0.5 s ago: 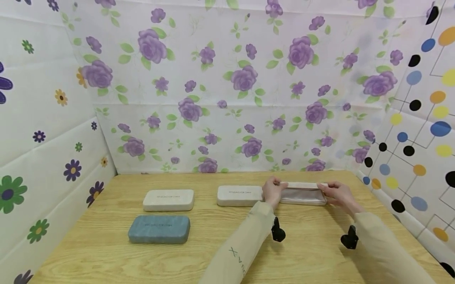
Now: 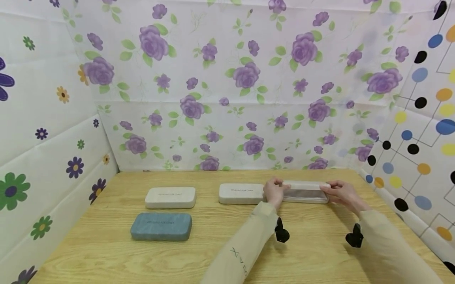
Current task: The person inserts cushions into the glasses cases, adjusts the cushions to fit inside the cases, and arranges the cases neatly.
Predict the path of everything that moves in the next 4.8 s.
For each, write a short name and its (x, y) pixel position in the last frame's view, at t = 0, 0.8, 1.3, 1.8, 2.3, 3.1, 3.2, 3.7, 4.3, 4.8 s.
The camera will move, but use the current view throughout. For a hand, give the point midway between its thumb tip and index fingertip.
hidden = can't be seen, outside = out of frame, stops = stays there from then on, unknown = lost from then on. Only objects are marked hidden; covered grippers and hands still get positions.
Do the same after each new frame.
white glasses case: (304, 192) (305, 193) (307, 194) (312, 198) (313, 203) (306, 212) (304, 213) (284, 217) (257, 220) (245, 223)
left hand: (283, 182) (283, 189) (285, 192) (290, 197) (290, 201) (280, 212) (279, 212) (257, 213) (229, 217) (216, 218)
right hand: (319, 184) (317, 189) (319, 190) (324, 194) (327, 197) (320, 206) (320, 207) (301, 209) (274, 214) (263, 218)

